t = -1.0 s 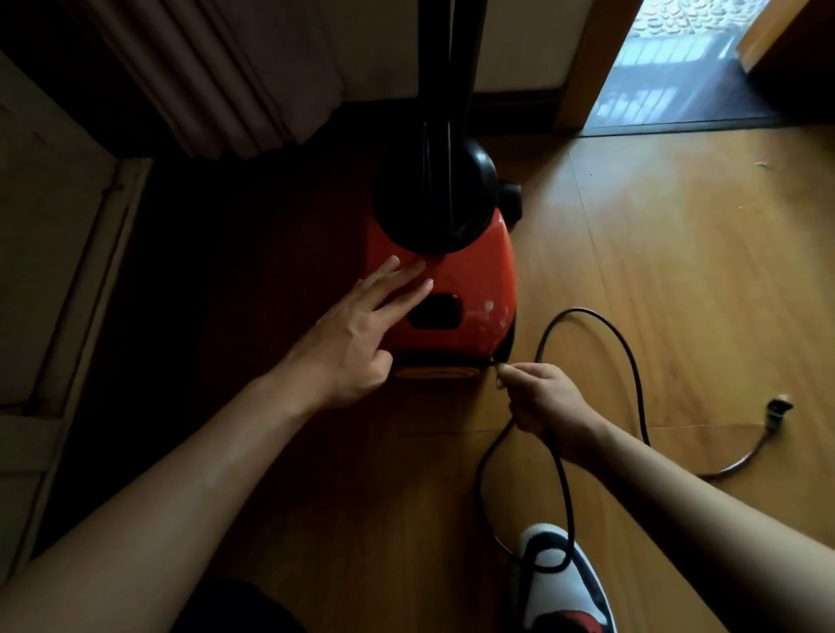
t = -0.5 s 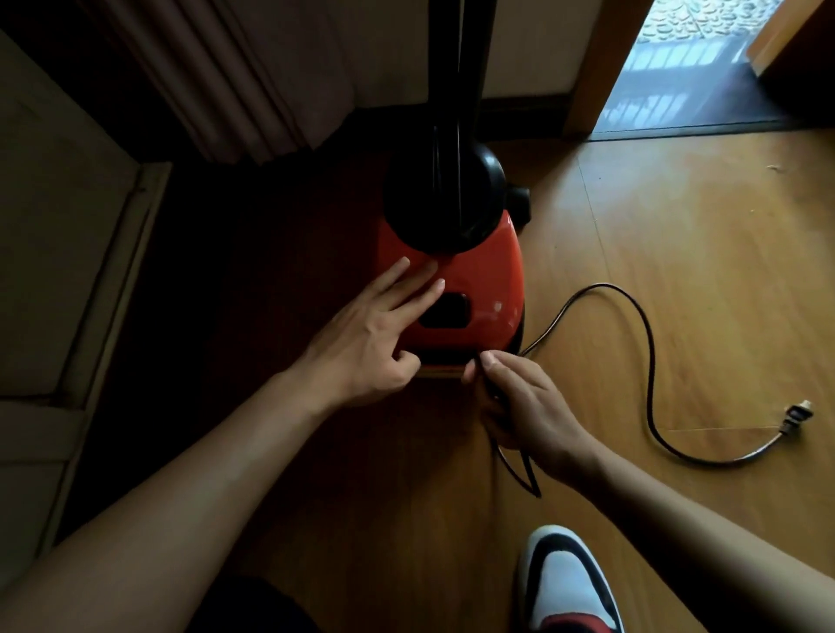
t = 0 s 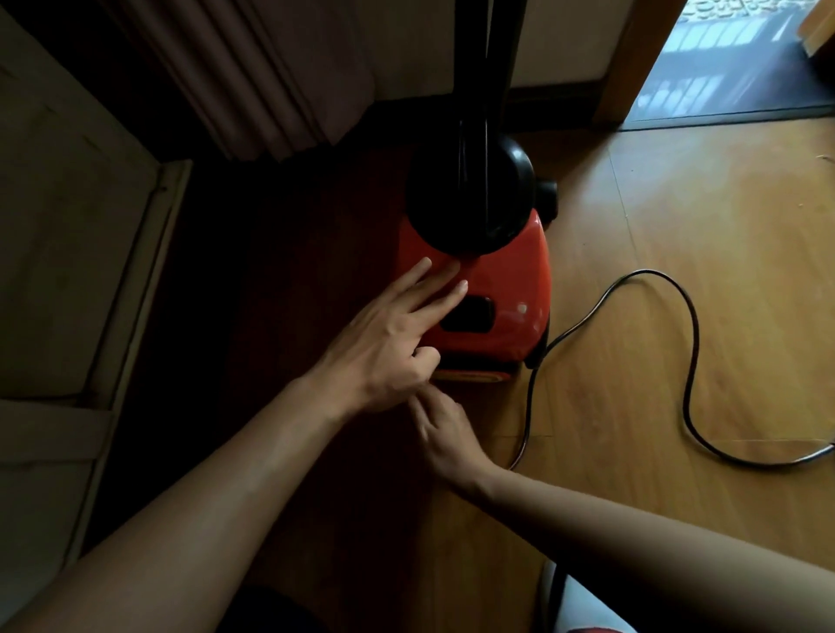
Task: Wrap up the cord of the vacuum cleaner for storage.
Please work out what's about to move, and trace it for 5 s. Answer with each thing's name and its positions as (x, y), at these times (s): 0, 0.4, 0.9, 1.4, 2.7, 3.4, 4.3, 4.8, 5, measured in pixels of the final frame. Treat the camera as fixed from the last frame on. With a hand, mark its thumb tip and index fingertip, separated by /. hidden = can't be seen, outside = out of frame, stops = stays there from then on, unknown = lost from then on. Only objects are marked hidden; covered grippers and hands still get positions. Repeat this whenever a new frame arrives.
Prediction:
black power cord with plug: (626, 277) (633, 271) (733, 261) (723, 308) (527, 510) outside (728, 519) (558, 573) (551, 573)
left hand: (427, 346)/(464, 274) (423, 348)/(462, 277) (421, 349)/(462, 277) (425, 354)/(463, 276) (402, 353)/(459, 279) (404, 350)/(463, 276) (411, 355)/(459, 275) (405, 351)/(458, 272) (401, 348)/(457, 271)
right hand: (408, 391)/(395, 402) (428, 388)/(427, 413) (526, 384)/(543, 407) (553, 365)/(549, 381) (439, 385)/(437, 387) (559, 358)/(550, 384) (409, 379)/(403, 410) (410, 372)/(405, 412) (415, 374)/(411, 407)

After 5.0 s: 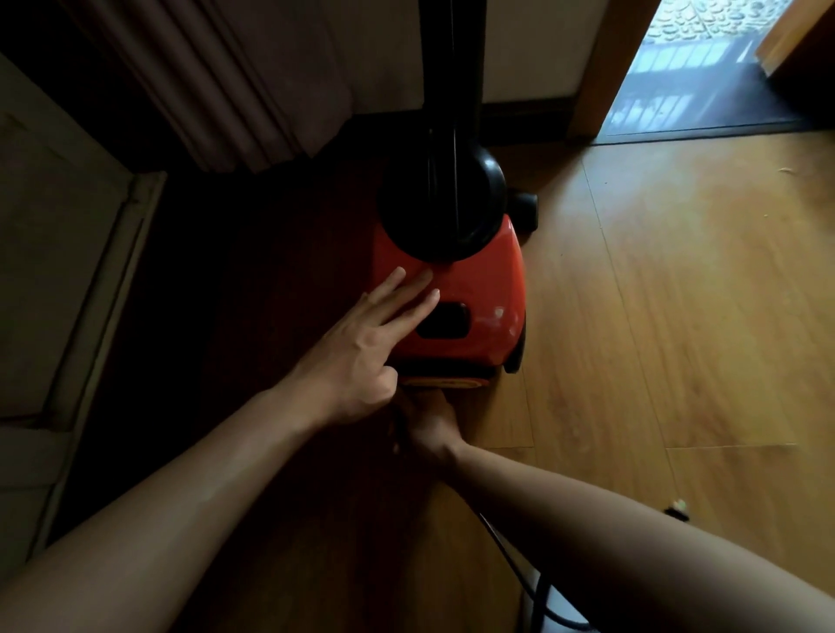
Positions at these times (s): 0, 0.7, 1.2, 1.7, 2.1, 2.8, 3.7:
black power cord with plug: (532, 590) (607, 493) (565, 465) (509, 448) (523, 447) (542, 445) (525, 365)
right hand: (393, 387)/(389, 421) (515, 367)/(521, 392) (508, 344)/(482, 363) (379, 392)/(384, 405) (383, 405)/(374, 416) (497, 386)/(497, 411) (519, 368)/(528, 345)

